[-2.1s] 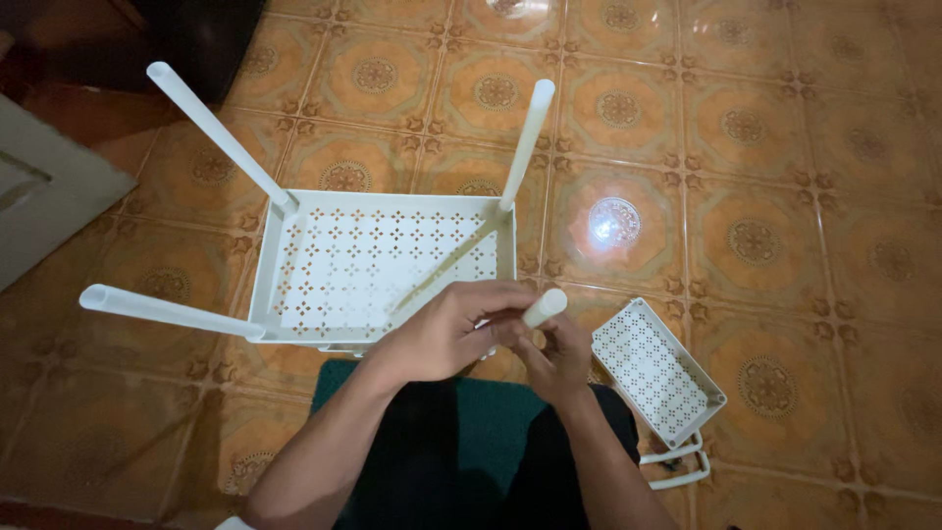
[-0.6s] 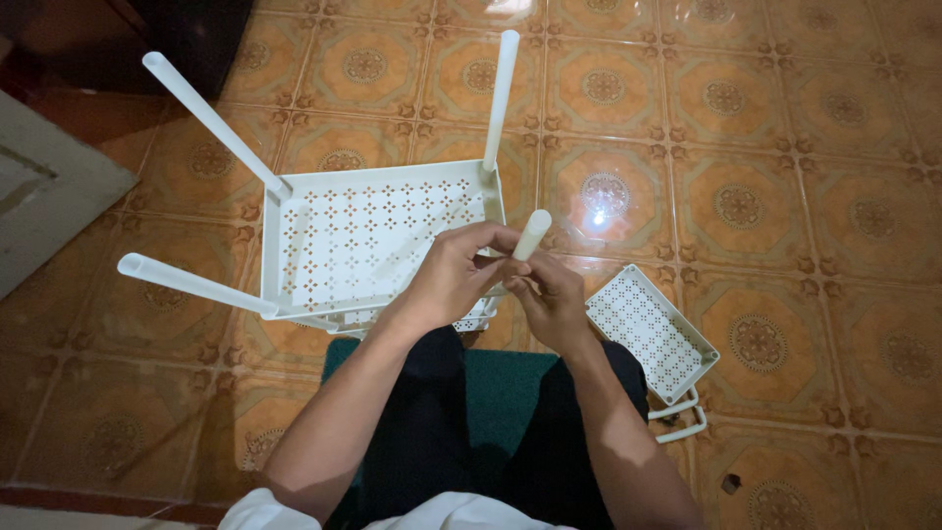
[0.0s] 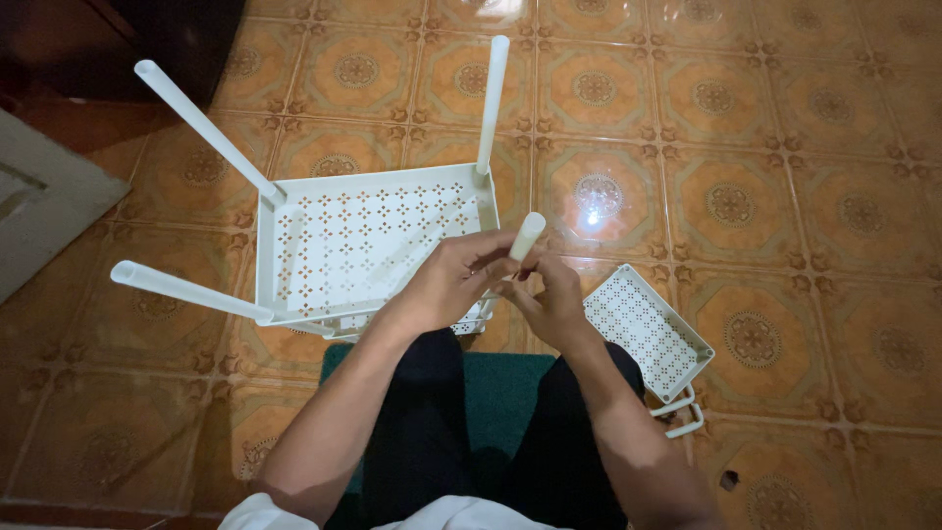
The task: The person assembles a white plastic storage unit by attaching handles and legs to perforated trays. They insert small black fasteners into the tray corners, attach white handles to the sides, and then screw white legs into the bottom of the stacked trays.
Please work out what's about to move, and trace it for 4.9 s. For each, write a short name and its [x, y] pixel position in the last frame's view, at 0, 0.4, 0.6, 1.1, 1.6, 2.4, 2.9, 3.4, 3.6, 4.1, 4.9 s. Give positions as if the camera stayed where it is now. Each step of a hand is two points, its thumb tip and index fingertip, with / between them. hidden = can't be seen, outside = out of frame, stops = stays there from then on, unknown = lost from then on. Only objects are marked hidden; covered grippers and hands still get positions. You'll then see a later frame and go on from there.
white plastic tube leg: [520, 250] [522, 255] [522, 252] [526, 250] [524, 252] [522, 247] [519, 241] [517, 238] [519, 236] [524, 232] [627, 208]
left hand: [520, 266]/[535, 245] [521, 269]/[528, 245] [522, 268]/[521, 249] [523, 274]/[536, 237] [537, 268]/[522, 252] [536, 261]/[520, 244] [525, 259]/[531, 224] [526, 255]/[521, 239] [527, 251]/[517, 231] [527, 250]/[528, 232] [600, 270]/[615, 243]
right hand: [498, 285]/[511, 265] [507, 284]/[509, 272] [509, 283]/[508, 268] [505, 282]/[514, 260] [512, 281]/[509, 263] [517, 275]/[517, 266] [508, 275]/[509, 260] [503, 274]/[511, 256] [509, 275]/[510, 261] [500, 278]/[512, 251] [590, 275]/[587, 246]

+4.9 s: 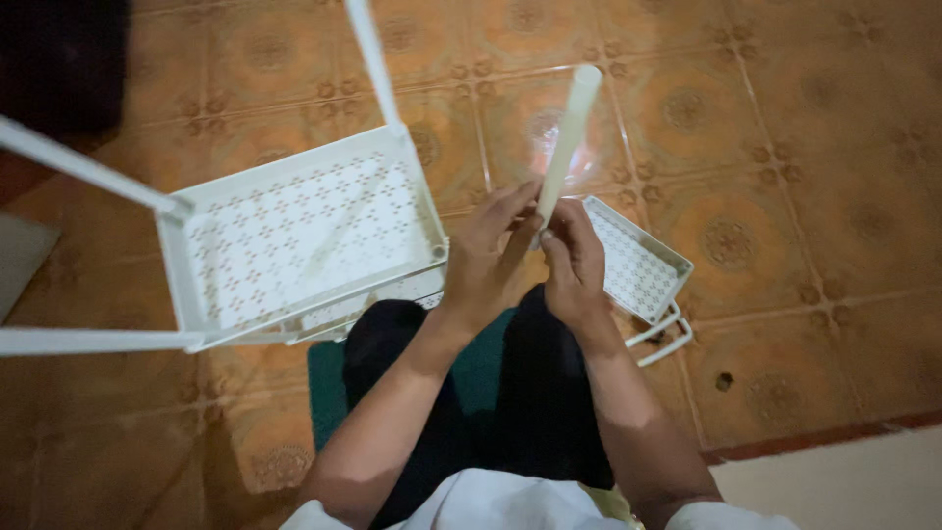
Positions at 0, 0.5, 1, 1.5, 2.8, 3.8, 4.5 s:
white plastic tube leg: [562, 156] [686, 221] [663, 282] [657, 283] [670, 275] [679, 259] [679, 259]
left hand: [548, 230]/[557, 199] [654, 242]/[666, 229] [643, 298]/[650, 288] [640, 302]/[646, 291] [641, 301]/[648, 287] [552, 247]/[548, 207] [222, 286]/[214, 268]
right hand: [544, 232]/[535, 200] [651, 255]/[669, 238] [647, 301]/[656, 292] [645, 308]/[653, 297] [653, 300]/[666, 295] [597, 225]/[631, 185] [250, 250]/[234, 163]

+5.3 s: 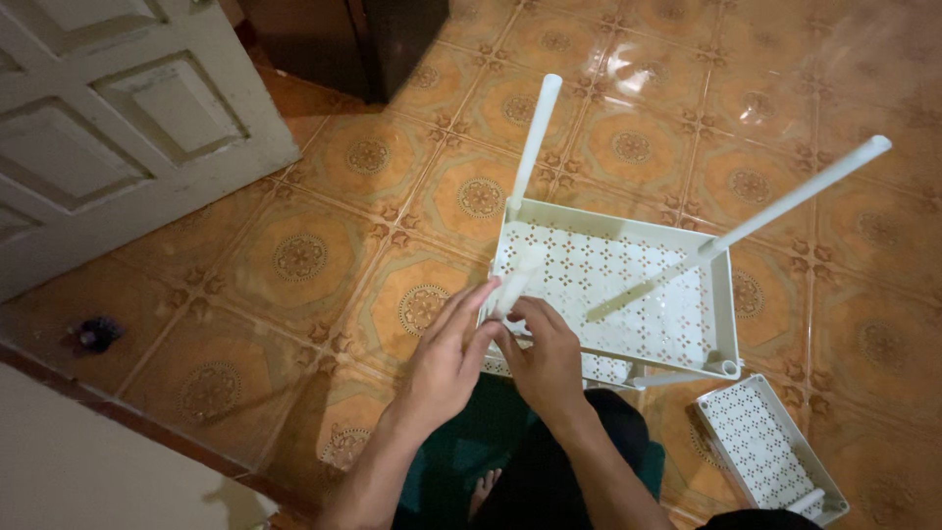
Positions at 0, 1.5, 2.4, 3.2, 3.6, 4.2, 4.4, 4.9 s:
white plastic tube leg: [509, 291] [503, 289] [506, 295] [497, 299] stops
left hand: [493, 327]/[492, 281] [493, 311]/[500, 285] [495, 316]/[504, 290] [499, 320]/[505, 289] [500, 321]/[486, 304] [489, 315]/[502, 289] [502, 322]/[490, 303] [491, 318]/[500, 295]
right hand: [495, 329]/[506, 307] [488, 322]/[496, 306] [490, 325]/[501, 313] [487, 329]/[497, 306] [486, 325]/[486, 313] [479, 327]/[486, 313] [481, 329]/[481, 318] [478, 329]/[485, 310]

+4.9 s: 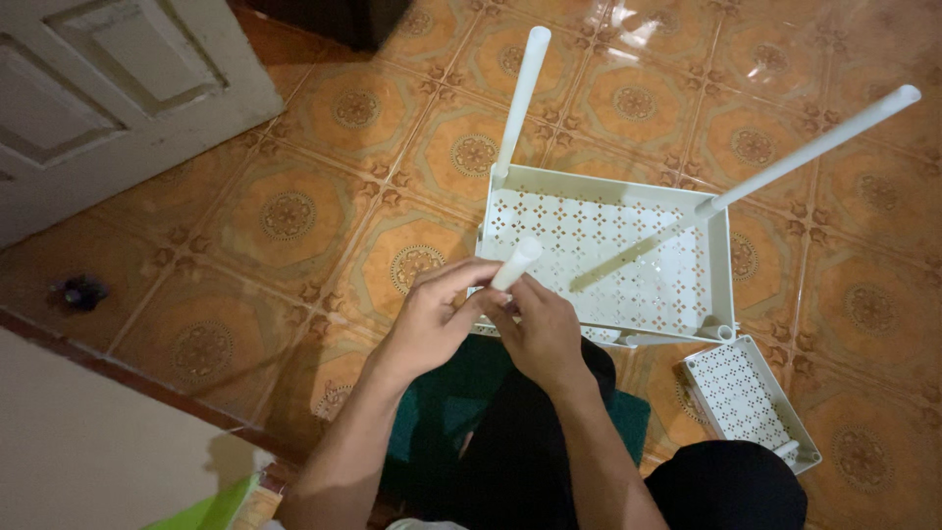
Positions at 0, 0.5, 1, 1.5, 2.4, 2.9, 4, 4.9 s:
white plastic tube leg: [506, 275] [506, 283] [510, 283] [509, 281] [524, 273] [643, 327] [778, 413] [723, 404]
left hand: [500, 297]/[511, 272] [518, 308]/[504, 279] [521, 304]/[504, 286] [515, 298]/[525, 264] [525, 270]/[483, 224] [585, 318]/[572, 310] [736, 427]/[737, 417] [689, 423]/[696, 409]
right hand: [486, 304]/[495, 285] [490, 315]/[504, 287] [499, 306]/[496, 291] [498, 303]/[507, 286] [596, 305]/[608, 299] [685, 336]/[714, 304] [757, 416]/[766, 415] [694, 421]/[697, 418]

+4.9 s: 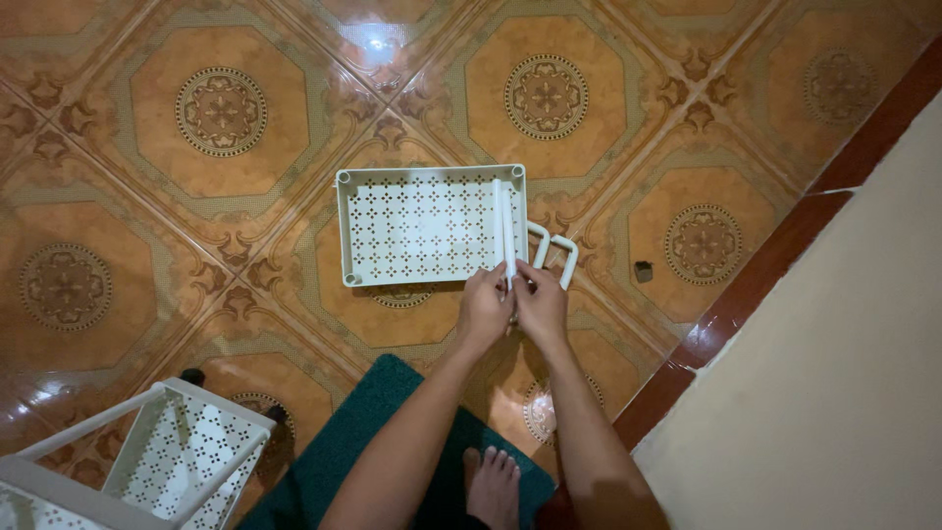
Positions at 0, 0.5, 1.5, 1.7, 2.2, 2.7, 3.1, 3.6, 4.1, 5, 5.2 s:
white plastic tube leg: [509, 243] [508, 239] [449, 363] stops
left hand: [513, 288]/[506, 260] [507, 288]/[504, 255] [328, 442]/[260, 399] outside outside unknown
right hand: [516, 276]/[519, 260] [513, 277]/[516, 259] [336, 426]/[319, 376] outside outside unknown

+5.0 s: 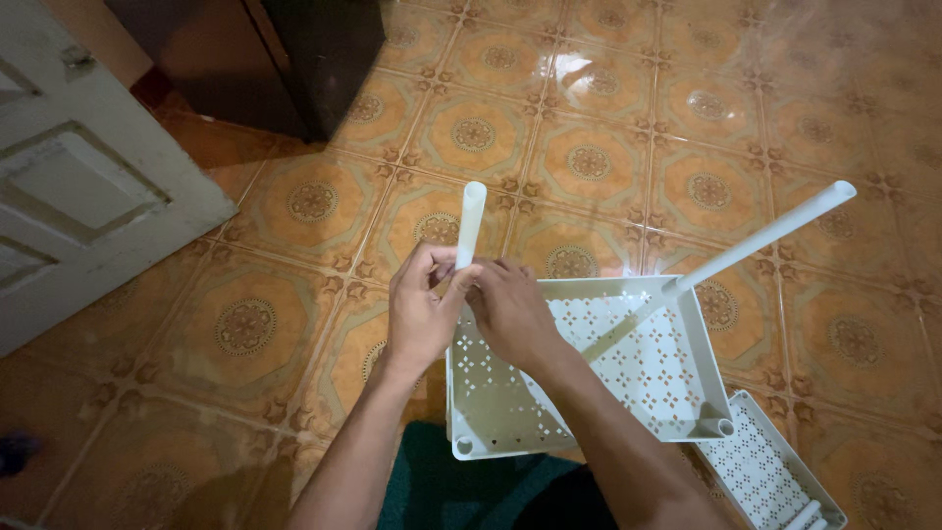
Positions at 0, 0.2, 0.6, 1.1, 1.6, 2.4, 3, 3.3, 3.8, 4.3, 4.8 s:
white plastic tube leg: [467, 240] [460, 236] [461, 241] [454, 239] [456, 239] [455, 236] [449, 227] [448, 229] [451, 233] stops
left hand: [477, 267]/[462, 256] [463, 267]/[459, 227] [468, 268]/[461, 253] [454, 269]/[456, 239] [462, 265]/[454, 254] [458, 261]/[455, 250] [452, 260]/[464, 238] [453, 260]/[448, 247] [453, 270]/[449, 229] [462, 266]/[451, 251] [460, 263]/[467, 246]

